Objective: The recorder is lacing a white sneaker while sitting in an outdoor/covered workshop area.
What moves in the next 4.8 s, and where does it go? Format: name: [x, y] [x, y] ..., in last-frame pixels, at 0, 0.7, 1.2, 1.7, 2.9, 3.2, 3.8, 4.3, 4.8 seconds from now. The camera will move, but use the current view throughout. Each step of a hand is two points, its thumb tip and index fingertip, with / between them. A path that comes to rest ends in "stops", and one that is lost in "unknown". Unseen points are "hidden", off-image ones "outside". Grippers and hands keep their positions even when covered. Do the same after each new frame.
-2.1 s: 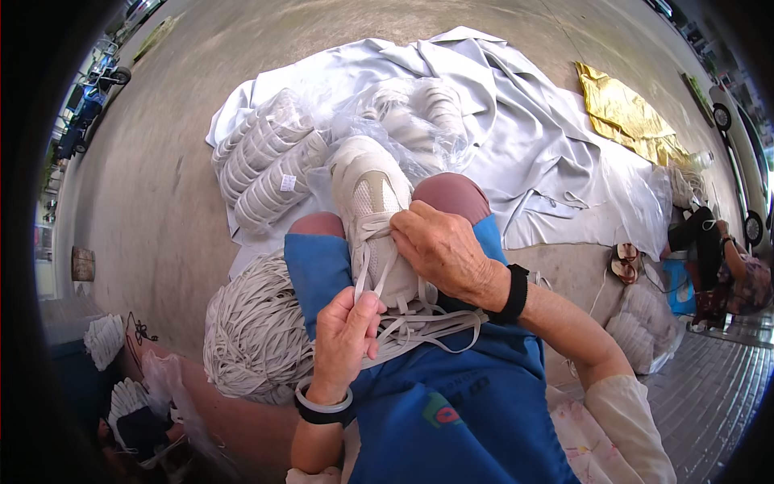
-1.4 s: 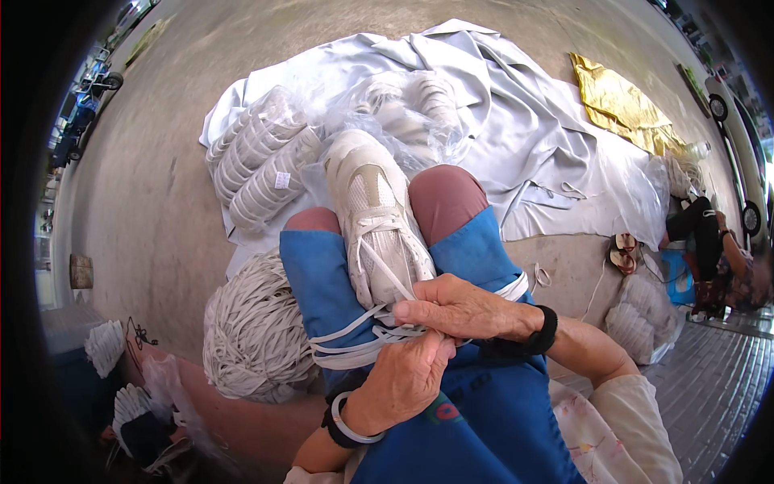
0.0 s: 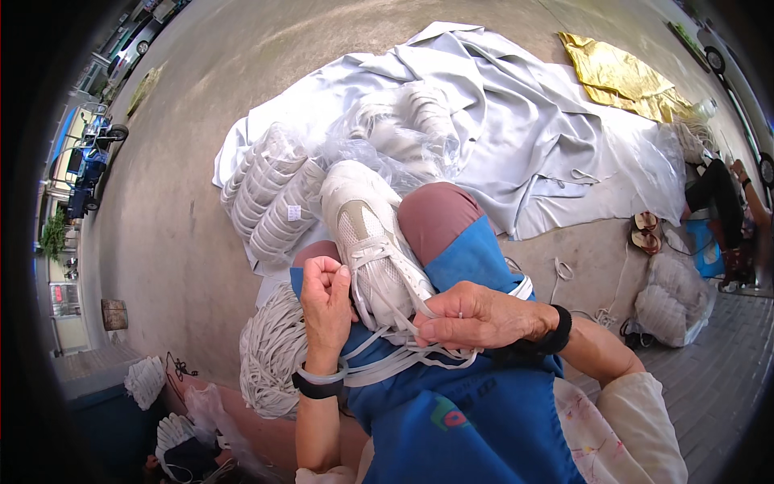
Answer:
white flat shoelace: [399, 276] [390, 291] [374, 265] [395, 261] [374, 265] [381, 260] stops
left hand: [342, 265]/[338, 266] [407, 360]/[417, 383] [216, 384]/[227, 397] [167, 428]/[162, 411] [332, 279]/[319, 267] [362, 267]/[343, 270] [345, 291]/[339, 292] [315, 310]/[322, 293] [341, 310]/[346, 300]
right hand: [420, 332]/[426, 351] [399, 304]/[391, 311] [465, 224]/[465, 238] [493, 222]/[491, 207] [455, 241]/[452, 229] [422, 266]/[436, 261] [465, 295]/[460, 287] [502, 245]/[492, 234] [461, 298]/[458, 293]

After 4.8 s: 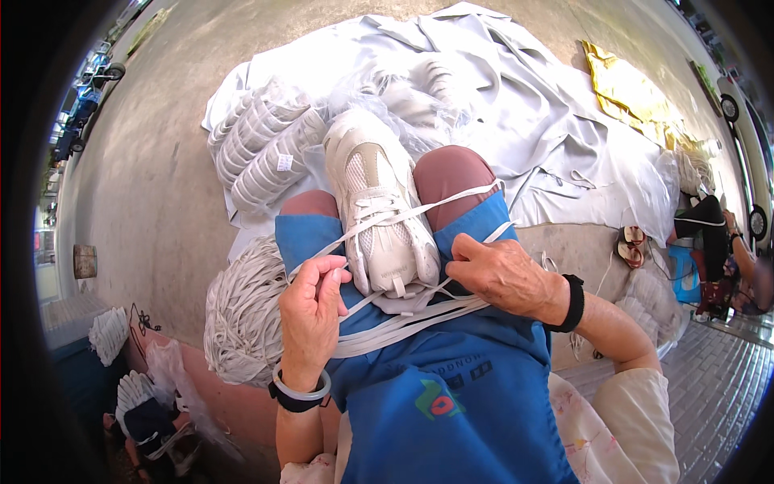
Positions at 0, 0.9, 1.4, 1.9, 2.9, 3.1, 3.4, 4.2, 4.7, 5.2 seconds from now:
white flat shoelace: [382, 218] [381, 219] [377, 218] [377, 213] [375, 215] [376, 216] [400, 245] [438, 283] [371, 257] [383, 265]
left hand: [334, 270]/[340, 259] [342, 229]/[333, 224] [352, 239]/[337, 221] [338, 245]/[345, 222] [376, 289]/[369, 282] [380, 309]/[372, 294] [396, 260]/[408, 273] [389, 440]/[396, 438] [374, 270]/[404, 281] [382, 311]/[381, 290]
right hand: [464, 273]/[462, 268] [431, 221]/[435, 219] [417, 216]/[427, 216] [420, 243]/[425, 229] [388, 272]/[378, 263] [383, 298]/[381, 296] outside [501, 372]/[488, 393] [386, 422]/[389, 408] [407, 312]/[414, 316]

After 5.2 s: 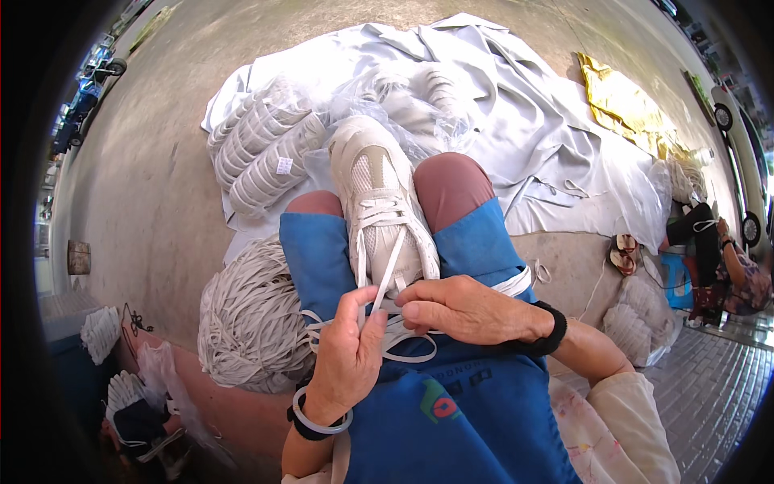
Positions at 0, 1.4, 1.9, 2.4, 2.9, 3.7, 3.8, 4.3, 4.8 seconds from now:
white flat shoelace: [385, 266] [383, 228] [390, 233] [388, 234] [385, 235] [386, 234] stops
left hand: [384, 310]/[382, 290] [124, 412]/[119, 393] [346, 257]/[345, 244] [296, 250]/[299, 229] [339, 258]/[339, 250] [340, 243]/[345, 240] [340, 242]/[343, 236] [338, 240]/[334, 234] [343, 236]/[335, 232]
right hand: [408, 312]/[414, 317] [529, 186]/[523, 191] [460, 233]/[451, 224] [470, 314]/[470, 306] [475, 298]/[468, 296] [472, 299]/[472, 296] [471, 287]/[471, 285] [441, 225]/[438, 225] [434, 223]/[434, 229]

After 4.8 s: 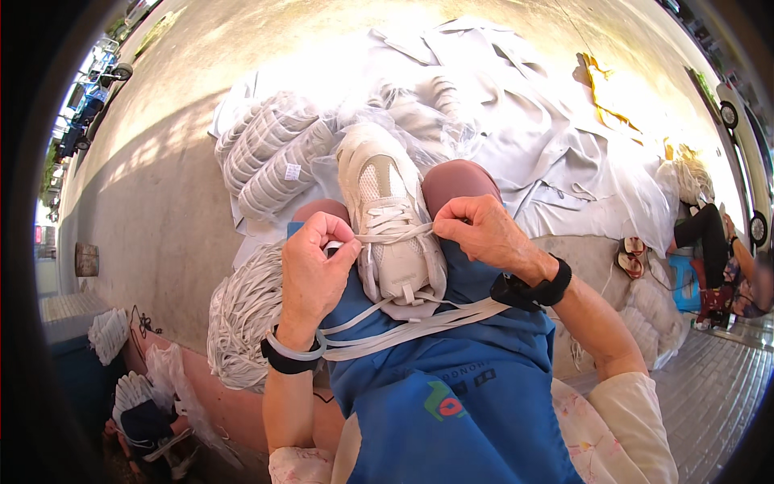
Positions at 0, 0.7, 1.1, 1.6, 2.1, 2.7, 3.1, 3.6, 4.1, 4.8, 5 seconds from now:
left hand: [352, 242]/[345, 238] [363, 269]/[352, 243] [361, 259]/[370, 239] [389, 285]/[393, 279] [403, 314]/[411, 312] [480, 392]/[468, 394] [499, 413]/[495, 412] [445, 420]/[446, 422] [378, 336]/[393, 327] [389, 273]/[386, 267] [386, 264]/[381, 263]
right hand: [442, 229]/[443, 235] [429, 267]/[434, 234] [438, 260]/[424, 238] [424, 272]/[422, 267] [423, 405]/[419, 402] [432, 360]/[412, 325] [423, 353]/[407, 314] [431, 352]/[409, 329] [472, 282]/[443, 277] [451, 272]/[444, 266] [428, 260]/[424, 259]

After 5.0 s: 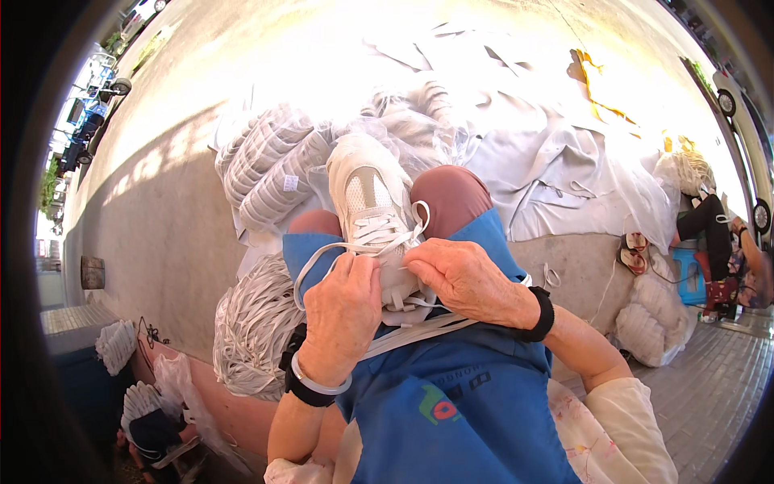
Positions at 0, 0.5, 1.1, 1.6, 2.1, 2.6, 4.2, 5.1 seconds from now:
left hand: [376, 272]/[371, 271] [369, 274]/[368, 265] [378, 270]/[378, 257] [367, 271]/[363, 263] [374, 267]/[373, 259] [372, 265]/[370, 261] [381, 304]/[387, 299] [364, 267]/[360, 261]
right hand: [415, 267]/[413, 265] [397, 255]/[400, 251] [401, 253]/[395, 246] [401, 252]/[393, 245] [398, 254]/[392, 246] [402, 260]/[398, 253] [402, 255]/[402, 249] [400, 252]/[400, 251]

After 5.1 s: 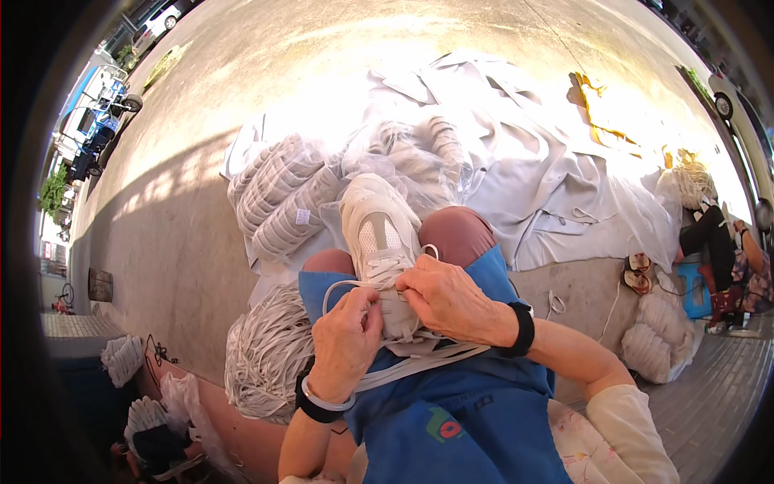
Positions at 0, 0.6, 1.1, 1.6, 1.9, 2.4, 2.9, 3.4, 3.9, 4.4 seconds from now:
white flat shoelace: [385, 281] [384, 275] [383, 274] [384, 267] [392, 282] [386, 287] [384, 295] [396, 290] [394, 287] [400, 274]
left hand: [377, 303]/[373, 297] [378, 299]/[373, 294] [378, 297]/[372, 292] [381, 298]/[376, 293] [362, 328]/[365, 335] [250, 354]/[271, 363] [192, 329]/[193, 334] [132, 392]/[137, 398] [377, 290]/[370, 281] [392, 287]/[381, 284]
right hand: [410, 290]/[410, 288] [414, 299]/[403, 284] [408, 303]/[401, 287] [404, 294]/[397, 278] [407, 349]/[396, 333] [372, 383]/[355, 355] [472, 332]/[453, 328] [620, 208]/[611, 203] [424, 285]/[427, 276] [426, 289]/[429, 282]

